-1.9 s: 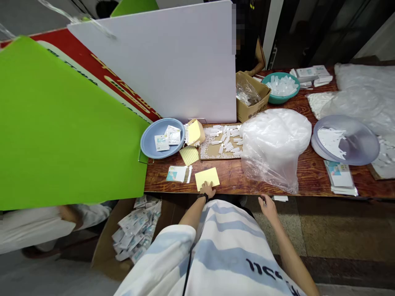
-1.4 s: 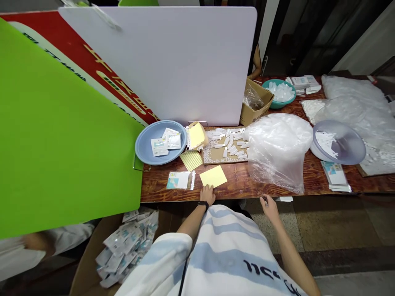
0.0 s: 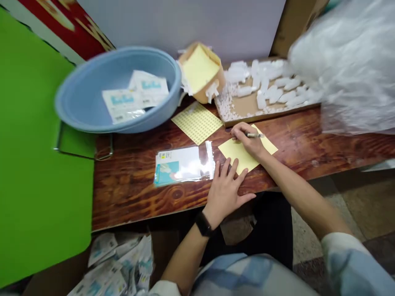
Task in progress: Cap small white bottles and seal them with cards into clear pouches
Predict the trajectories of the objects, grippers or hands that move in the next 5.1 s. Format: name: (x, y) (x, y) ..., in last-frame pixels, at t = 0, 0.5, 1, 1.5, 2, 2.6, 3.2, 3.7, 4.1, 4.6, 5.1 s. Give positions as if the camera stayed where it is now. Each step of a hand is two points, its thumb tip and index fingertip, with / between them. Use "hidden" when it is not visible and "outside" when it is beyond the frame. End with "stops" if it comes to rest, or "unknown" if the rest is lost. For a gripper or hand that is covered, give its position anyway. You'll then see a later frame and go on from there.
plain yellow paper sheet: (248, 151) (248, 151) (248, 151) (248, 151) (248, 151) (248, 151) (248, 151) (248, 151) (248, 151) (247, 152) (238, 153)
dark pen: (249, 136) (247, 138) (247, 135) (246, 142) (249, 137) (253, 136) (257, 134) (256, 132) (258, 132) (274, 128) (263, 134)
right hand: (234, 126)/(234, 133) (232, 134)/(238, 143) (234, 140)/(238, 142) (235, 146)/(239, 148) (238, 143)/(241, 145) (240, 139)/(244, 142) (244, 137)/(248, 141) (245, 135)/(248, 139) (245, 136)/(250, 141) (259, 124)/(262, 130) (248, 131)/(248, 133)

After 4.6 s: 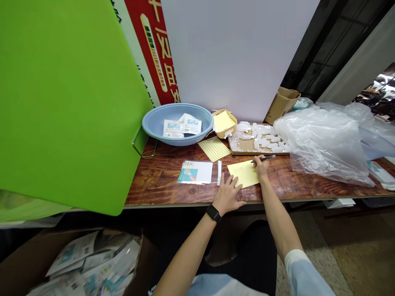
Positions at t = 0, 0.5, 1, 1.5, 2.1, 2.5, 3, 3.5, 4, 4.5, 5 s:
dark pen: (263, 160) (256, 162) (251, 161) (255, 160) (255, 161) (255, 161) (258, 159) (256, 159) (251, 163) stops
left hand: (247, 203)/(242, 186) (248, 195)/(243, 183) (247, 195)/(243, 184) (246, 194)/(243, 182) (246, 194)/(242, 183) (245, 194)/(242, 183) (243, 193)/(242, 182) (244, 193)/(242, 182) stops
right hand: (254, 156)/(256, 160) (247, 158)/(247, 160) (242, 163)/(245, 165) (246, 159)/(247, 162) (247, 159)/(247, 158) (247, 158)/(247, 158) (249, 155)/(250, 157) (248, 157)/(248, 159) (242, 163)/(242, 162) (243, 163)/(245, 164) (243, 162)/(245, 164)

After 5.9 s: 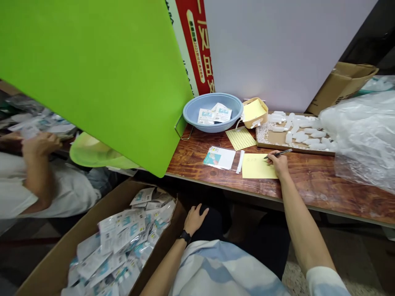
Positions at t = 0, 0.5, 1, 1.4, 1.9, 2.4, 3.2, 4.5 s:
dark pen: (278, 155) (277, 154) (278, 153) (277, 154) (276, 153) (284, 153) (276, 155) (287, 155)
left hand: (206, 209)/(200, 203) (206, 208)/(201, 206) (207, 206)/(199, 208) (203, 207)/(197, 206) (264, 189)/(268, 181) (273, 185)/(269, 172) stops
right hand: (267, 154)/(269, 155) (267, 154)/(269, 155) (268, 153)/(270, 154) (267, 153)/(269, 156) (266, 153)/(268, 155) (272, 150)/(274, 152) (267, 154)/(268, 157) (278, 152)/(278, 155)

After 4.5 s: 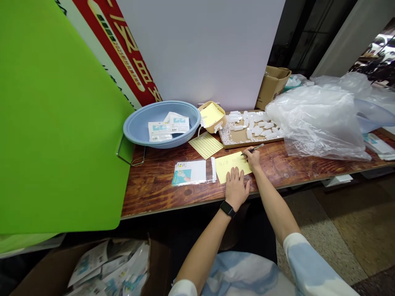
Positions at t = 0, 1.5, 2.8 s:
plain yellow paper sheet: (233, 167) (176, 257) (282, 152)
left hand: (248, 181)/(242, 170) (145, 274)/(147, 256) (237, 189)/(236, 192)
right hand: (245, 150)/(246, 153) (168, 196)/(162, 182) (293, 160)/(287, 149)

